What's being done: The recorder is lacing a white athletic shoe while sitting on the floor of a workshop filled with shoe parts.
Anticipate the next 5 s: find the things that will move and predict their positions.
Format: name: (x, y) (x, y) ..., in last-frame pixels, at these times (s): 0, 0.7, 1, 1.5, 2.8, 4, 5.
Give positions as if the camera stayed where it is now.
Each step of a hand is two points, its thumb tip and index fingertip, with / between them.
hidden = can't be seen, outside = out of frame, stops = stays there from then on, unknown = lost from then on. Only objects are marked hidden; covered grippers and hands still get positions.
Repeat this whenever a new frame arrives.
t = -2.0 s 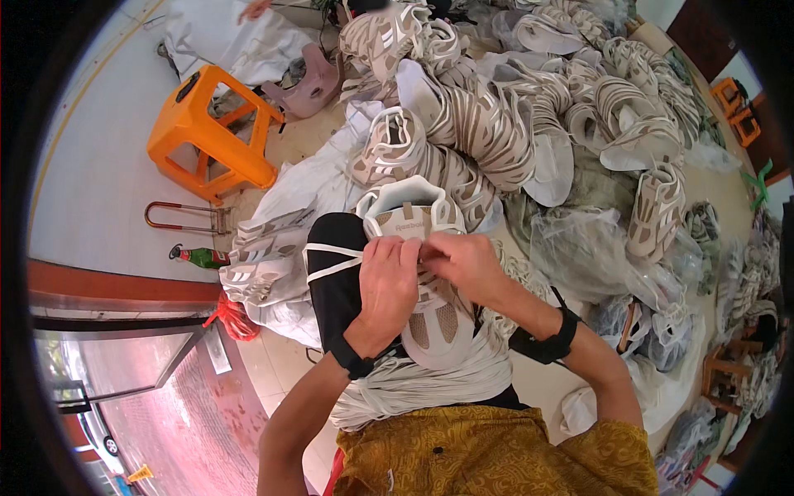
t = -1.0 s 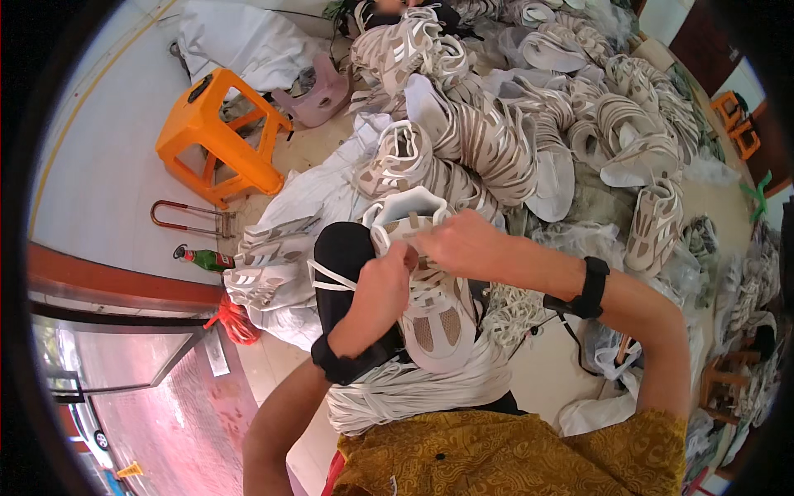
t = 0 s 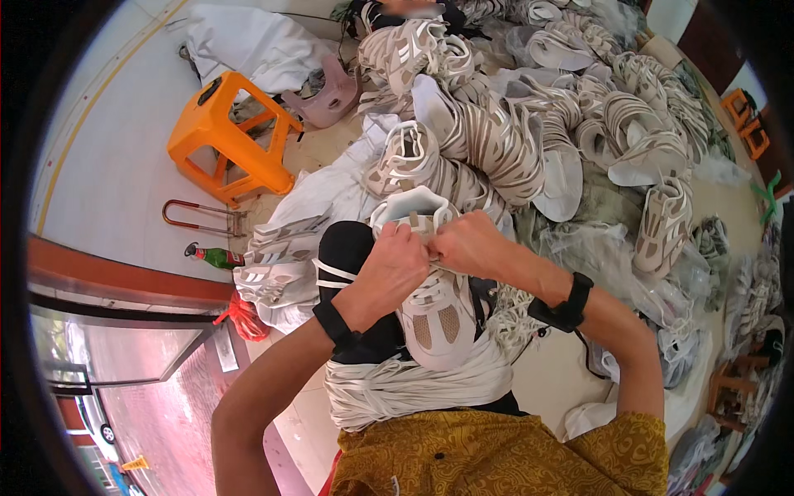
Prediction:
white flat shoelace: (427, 280) (418, 258) (415, 261) (425, 261) (423, 276) (430, 260) (422, 265)
left hand: (412, 261)/(411, 257) (155, 260)/(153, 256) (187, 270)/(187, 260) (372, 261)/(369, 260) (416, 248)/(408, 243) (411, 264)/(411, 269) (380, 260)/(377, 258)
right hand: (441, 253)/(447, 252) (632, 145)/(633, 144) (621, 147)/(622, 148) (583, 157)/(577, 147) (445, 263)/(444, 255) (516, 183)/(518, 184) (444, 234)/(428, 217)

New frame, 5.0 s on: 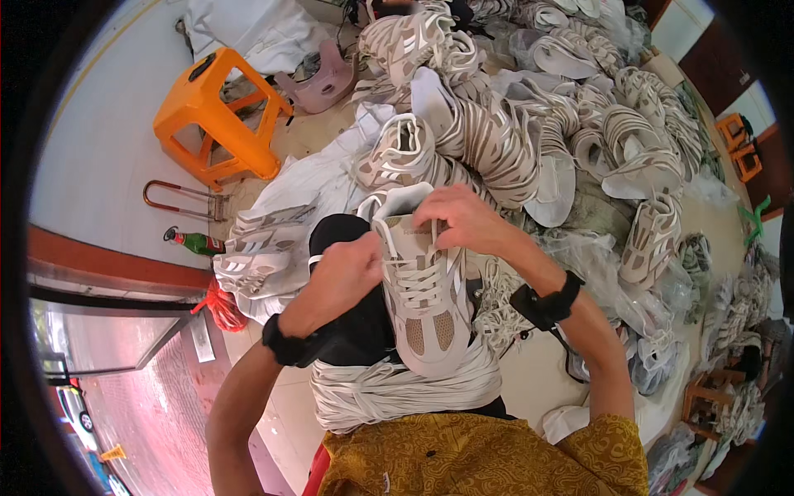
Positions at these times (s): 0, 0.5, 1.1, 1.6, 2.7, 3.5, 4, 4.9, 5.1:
white flat shoelace: (417, 267) (414, 267) (420, 276) (420, 274) (425, 283) (424, 280) (421, 275) (417, 265) (422, 265)
left hand: (374, 260)/(370, 258) (339, 244)/(339, 241) (397, 263)/(403, 252) (400, 264)/(401, 257) (405, 265)/(406, 256) (406, 267)/(416, 254) (400, 262)/(393, 272) (346, 266)/(342, 263) (377, 263)/(380, 253)
right hand: (440, 236)/(425, 218) (443, 251)/(427, 235) (435, 255)/(422, 246) (437, 248)/(432, 238) (438, 253)/(430, 245) (442, 274)/(429, 256) (438, 250)/(428, 240) (477, 248)/(474, 243) (468, 255)/(470, 252)

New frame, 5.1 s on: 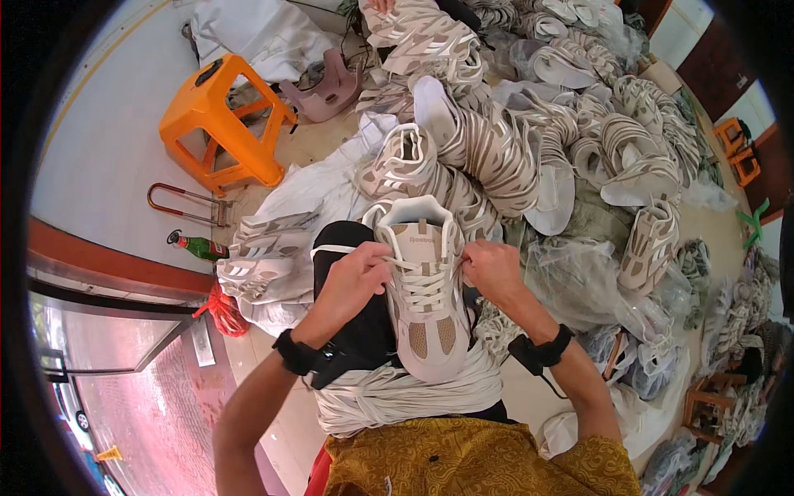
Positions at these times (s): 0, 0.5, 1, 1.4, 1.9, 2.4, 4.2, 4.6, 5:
left hand: (380, 268)/(383, 259) (237, 217)/(249, 215) (147, 265)/(149, 260) (128, 279)/(131, 275) (383, 261)/(385, 254) (388, 272)/(388, 270) (423, 254)/(423, 254) (427, 263)/(424, 266) (320, 224)/(332, 238)
right hand: (469, 262)/(471, 259) (502, 252)/(502, 254) (516, 234)/(509, 231) (653, 222)/(647, 214) (562, 205)/(555, 183) (440, 265)/(437, 265) (444, 268)/(452, 267) (446, 271)/(452, 268) (440, 271)/(430, 255)

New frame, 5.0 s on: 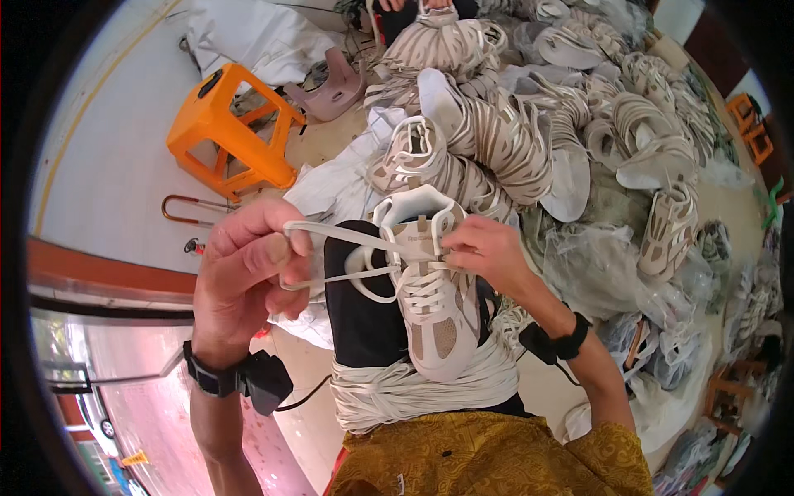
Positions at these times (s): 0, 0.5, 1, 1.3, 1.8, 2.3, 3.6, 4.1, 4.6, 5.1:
white flat shoelace: (419, 263) (410, 264) (432, 259) (433, 258) (424, 259) (428, 259) (426, 262) (415, 269) (427, 281) (421, 270)
left hand: (312, 233)/(326, 245) (198, 219)/(210, 199) (313, 252)/(321, 240) (326, 240)/(330, 227) (216, 239)/(219, 229) (218, 240)/(221, 230) (174, 256)/(175, 251) (396, 262)/(395, 257) (405, 270)/(406, 259) (391, 267)/(384, 270)
right hand: (451, 267)/(439, 251) (633, 138)/(618, 136) (666, 156)/(656, 153) (690, 146)/(681, 142) (512, 251)/(496, 234) (478, 275)/(473, 268) (604, 185)/(599, 175) (431, 275)/(431, 267) (439, 274)/(438, 268) (462, 258)/(459, 255)

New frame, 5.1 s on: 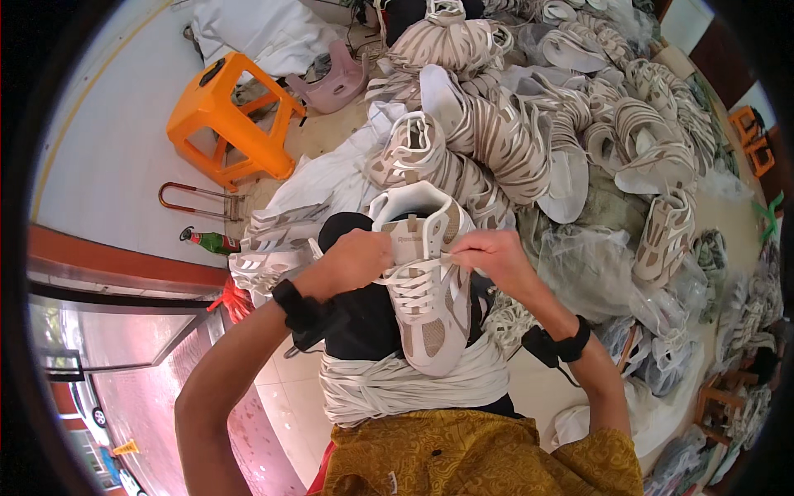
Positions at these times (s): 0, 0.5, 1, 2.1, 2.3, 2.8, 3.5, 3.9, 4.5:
white flat shoelace: (417, 265) (423, 266) (431, 271) (399, 252) (411, 248) (417, 247) (402, 259) stops
left hand: (387, 261)/(380, 264) (414, 255)/(409, 255) (435, 247)/(436, 247) (235, 190)/(254, 174) (202, 220)/(211, 209) (298, 192)/(305, 189) (384, 248)/(382, 242) (381, 250)/(381, 246) (386, 251)/(387, 245)
right hand: (458, 255)/(455, 252) (448, 252)/(454, 248) (457, 256)/(460, 249) (551, 188)/(533, 185) (624, 170)/(611, 163) (610, 152)/(600, 140) (419, 264)/(421, 260) stops

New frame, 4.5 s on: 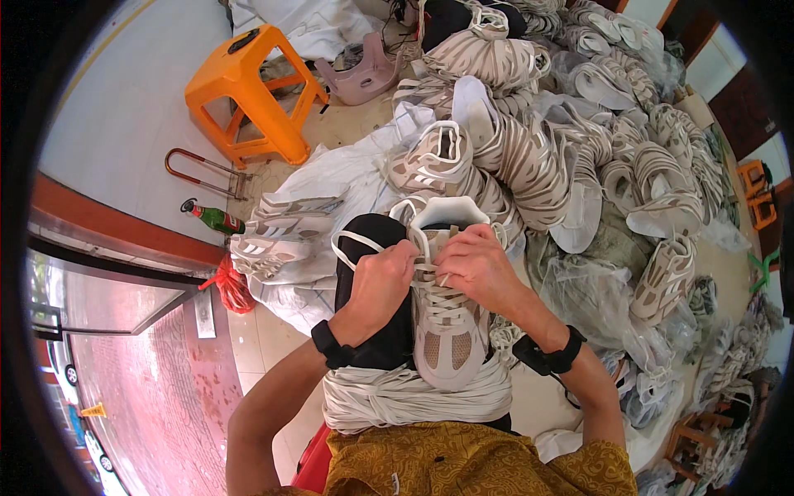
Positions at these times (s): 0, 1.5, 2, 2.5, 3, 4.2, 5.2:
white and beige sneaker upper: (449, 293) (451, 294) (469, 292) (458, 294) (459, 292) (457, 293) (448, 294)
white flat shoelace: (429, 270) (444, 271) (456, 269) (450, 276) (447, 279) (454, 283) (448, 265)
left hand: (411, 260)/(413, 253) (412, 255)/(406, 255) (460, 221)/(452, 224) (453, 251)/(452, 249) (453, 257)/(453, 262) (457, 250)/(458, 251) (357, 134)/(363, 126)
right hand: (446, 279)/(446, 274) (496, 271)/(492, 264) (496, 299)/(487, 283) (494, 258)/(486, 241) (473, 255)/(472, 245) (475, 257)/(479, 251) (479, 250)/(474, 229)

